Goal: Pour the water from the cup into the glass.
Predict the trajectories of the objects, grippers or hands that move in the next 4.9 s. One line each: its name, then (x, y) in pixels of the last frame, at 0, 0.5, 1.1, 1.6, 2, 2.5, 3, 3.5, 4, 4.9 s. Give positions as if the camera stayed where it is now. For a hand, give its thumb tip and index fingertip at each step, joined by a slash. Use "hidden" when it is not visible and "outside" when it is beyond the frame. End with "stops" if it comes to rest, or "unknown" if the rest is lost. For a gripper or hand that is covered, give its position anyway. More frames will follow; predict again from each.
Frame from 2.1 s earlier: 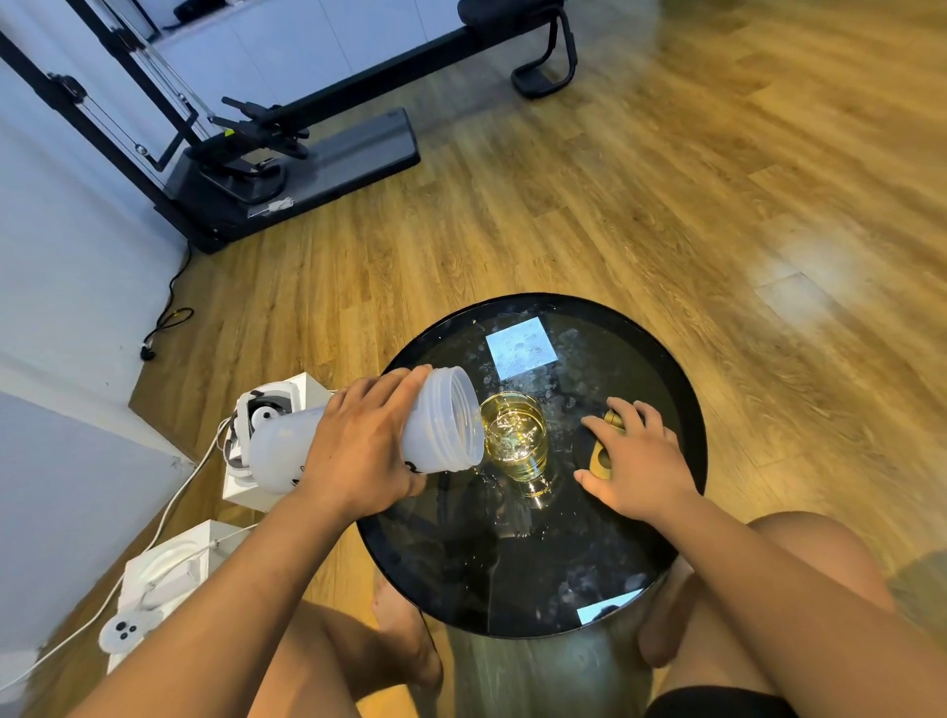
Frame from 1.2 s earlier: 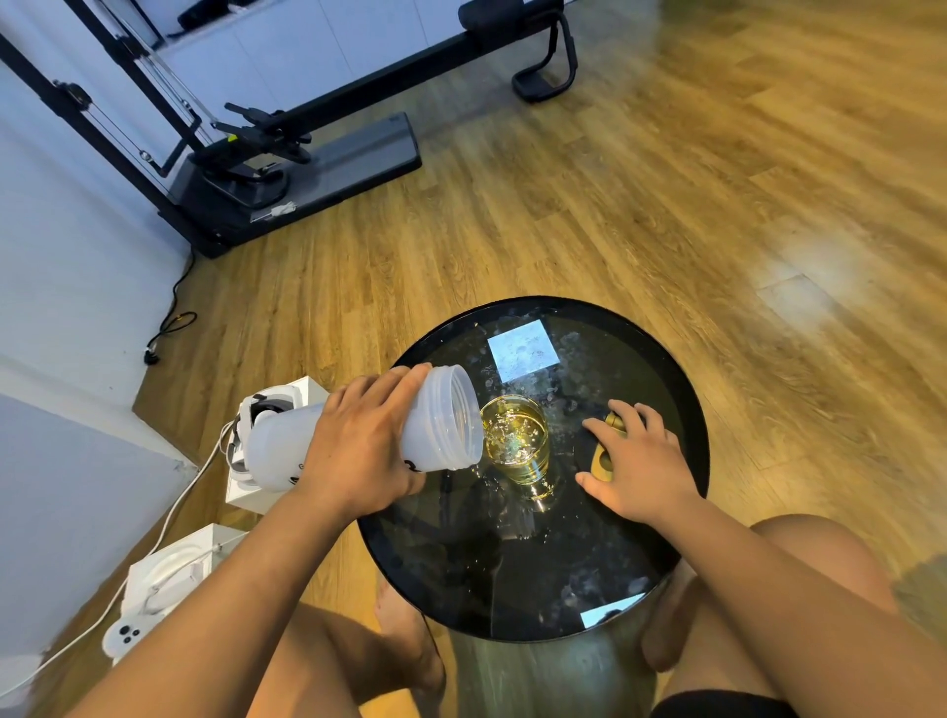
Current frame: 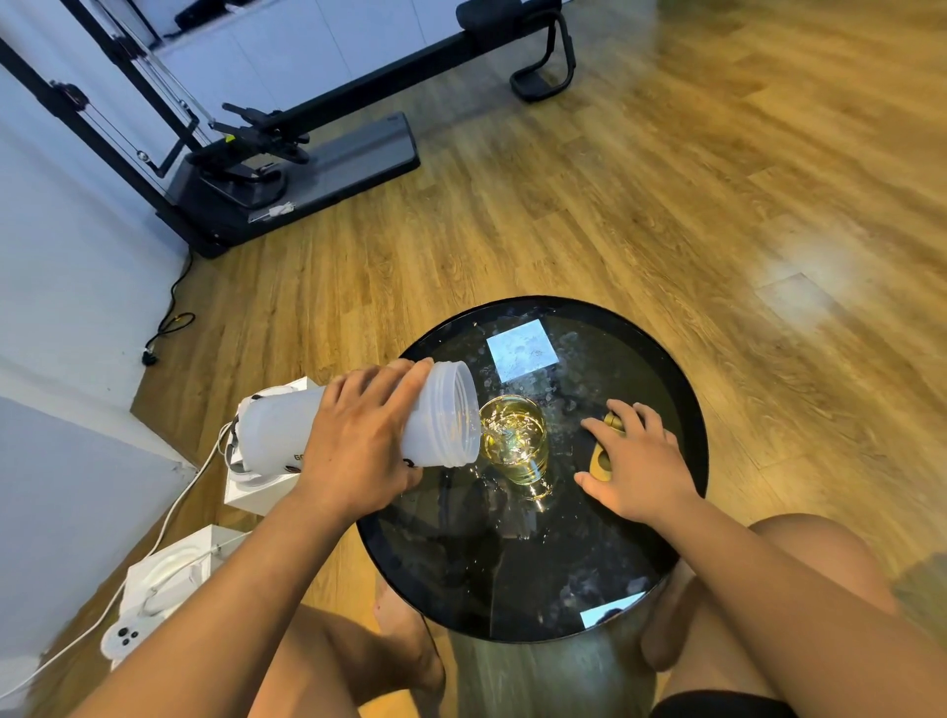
translucent plastic shaker cup: (361, 422) (361, 420) (362, 421) (358, 405) (355, 400) (357, 390) (366, 398) (364, 403) (364, 403) (368, 377)
left hand: (421, 477)/(423, 367) (421, 474)/(422, 366) (424, 472)/(423, 369) (416, 455)/(422, 358) (416, 450)/(423, 355) (417, 447)/(432, 351) (424, 451)/(434, 358) (422, 453)/(429, 358) (422, 456)/(434, 361) (417, 437)/(449, 348)

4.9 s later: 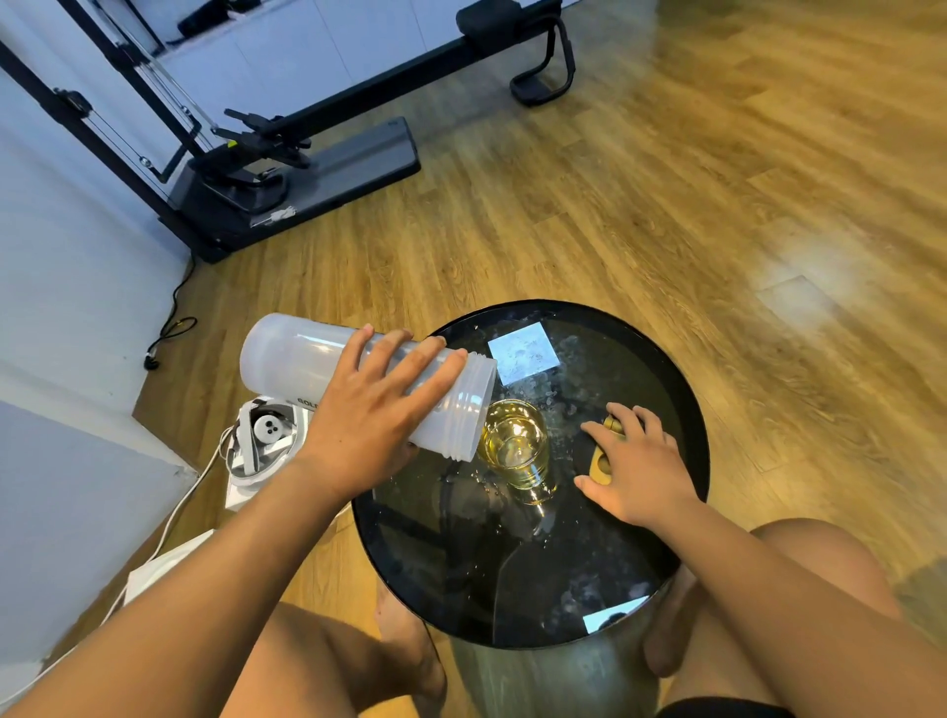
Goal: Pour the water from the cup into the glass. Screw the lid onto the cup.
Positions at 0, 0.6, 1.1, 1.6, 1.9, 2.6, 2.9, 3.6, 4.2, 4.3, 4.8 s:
translucent plastic shaker cup: (368, 382) (378, 383) (378, 384) (376, 388) (372, 386) (372, 391) (375, 392) (381, 402) (384, 408) (377, 422) (386, 474)
left hand: (417, 442)/(449, 354) (426, 443)/(458, 355) (424, 444)/(457, 356) (426, 445)/(456, 356) (426, 442)/(452, 353) (428, 443)/(439, 350) (430, 444)/(445, 350) (426, 453)/(435, 351) (432, 444)/(357, 350) (429, 447)/(342, 367) (430, 487)/(344, 432)
right hand: (574, 474)/(585, 422) (575, 474)/(585, 422) (575, 474)/(585, 422) (575, 474)/(585, 421) (575, 473)/(585, 420) (574, 473)/(584, 422) (574, 473)/(584, 422) (575, 474)/(585, 422) (574, 478)/(583, 423) (575, 482)/(583, 425) (586, 510)/(585, 435)

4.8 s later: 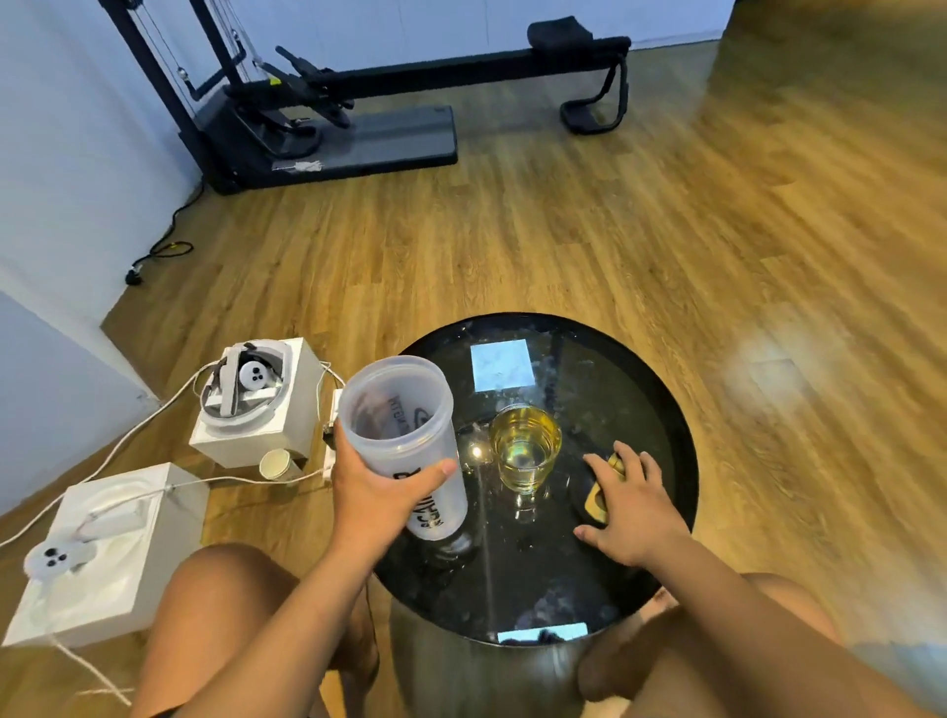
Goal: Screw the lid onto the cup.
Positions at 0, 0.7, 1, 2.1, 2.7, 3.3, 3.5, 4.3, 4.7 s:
translucent plastic shaker cup: (410, 446) (420, 460) (398, 456) (411, 483) (405, 486) (395, 491) (399, 494) (394, 500) (398, 483)
black lid with gold flip cap: (607, 493) (606, 387) (404, 411) (387, 421) (386, 417) (388, 431) (386, 429) (385, 433) (391, 416)
left hand: (453, 467)/(374, 396) (464, 496)/(390, 411) (460, 496)/(383, 404) (454, 499)/(388, 404) (438, 484)/(391, 407) (427, 493)/(394, 399) (434, 489)/(395, 401) (433, 495)/(397, 394) (454, 469)/(387, 400)
right hand: (573, 525)/(587, 455) (554, 426)/(587, 348) (381, 481)/(377, 360) (341, 472)/(367, 378) (331, 457)/(376, 394) (380, 487)/(341, 410) (368, 487)/(345, 402) (366, 489)/(350, 396) (337, 441)/(381, 375)

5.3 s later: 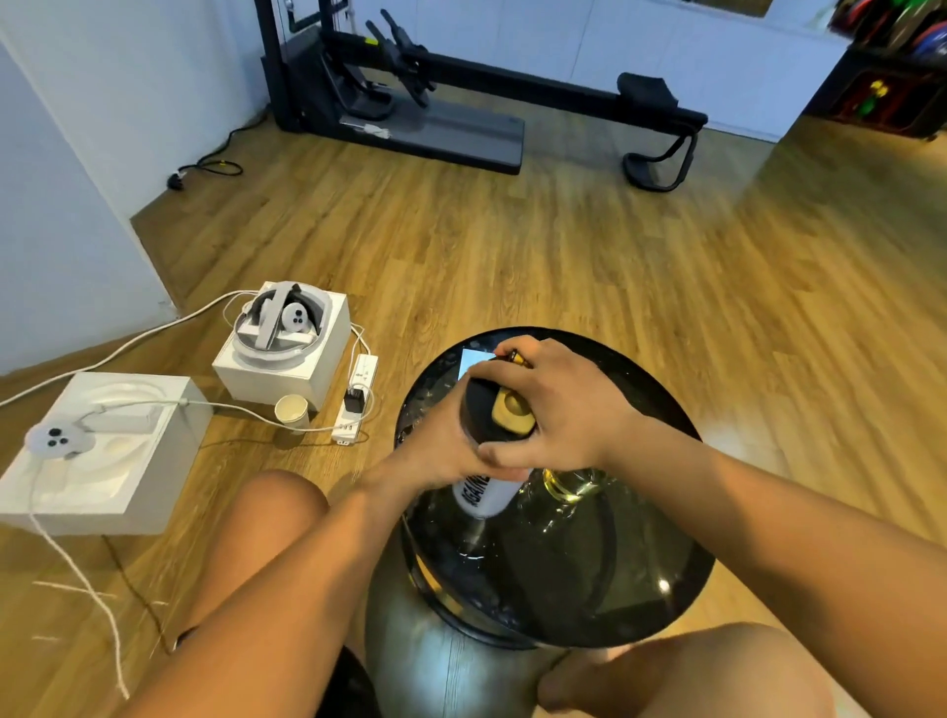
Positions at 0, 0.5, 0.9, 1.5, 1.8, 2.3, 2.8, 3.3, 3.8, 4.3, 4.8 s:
black lid with gold flip cap: (505, 406) (517, 399) (512, 410) (510, 415) (508, 416) (514, 417) (517, 417) (515, 418) (517, 415) stops
left hand: (527, 474)/(512, 378) (537, 462)/(511, 410) (565, 474)/(493, 391) (543, 474)/(495, 391) (539, 481)/(503, 398) (544, 485)/(493, 405) (542, 482)/(498, 392) (545, 482)/(501, 398) stops
right hand: (481, 450)/(475, 367) (466, 398)/(522, 369) (463, 387)/(546, 367) (491, 379)/(503, 343) (466, 410)/(484, 341) (481, 391)/(557, 377) (494, 430)/(494, 337) (464, 389)/(553, 384) (475, 389)/(566, 409) (503, 373)/(541, 360) (505, 448)/(527, 363)

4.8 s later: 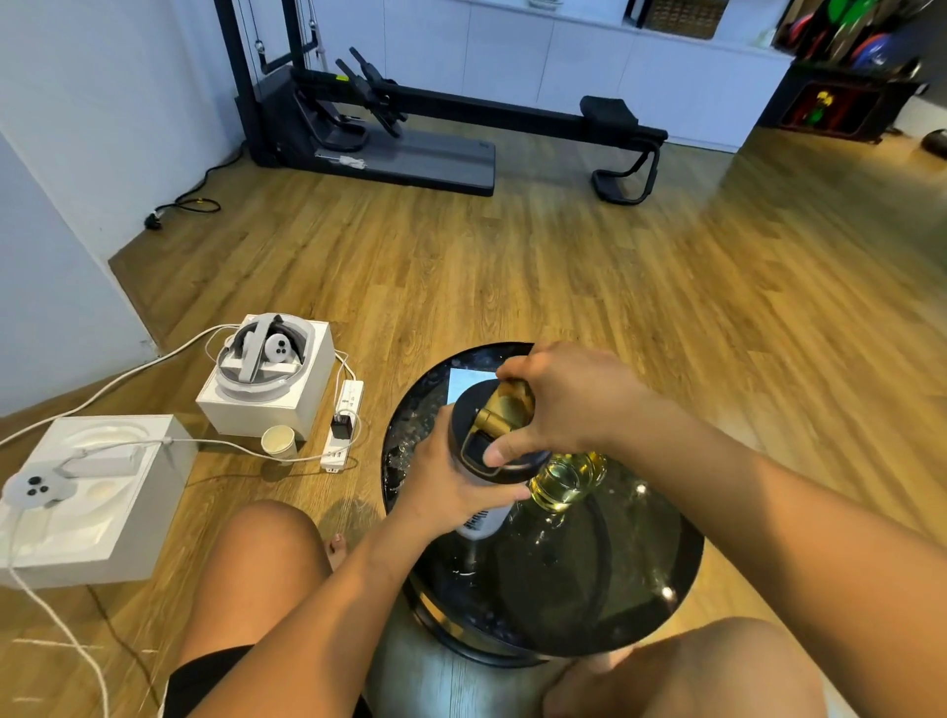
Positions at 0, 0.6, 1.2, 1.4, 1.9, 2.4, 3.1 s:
left hand: (527, 493)/(487, 415) (528, 492)/(485, 416) (531, 493)/(494, 458) (545, 487)/(499, 458) (543, 487)/(490, 435) (537, 493)/(492, 434) (540, 499)/(488, 425)
right hand: (483, 460)/(501, 377) (472, 460)/(485, 380) (455, 446)/(462, 385) (456, 437)/(470, 381) (453, 421)/(483, 376) (450, 410)/(493, 375) (449, 401)/(496, 361)

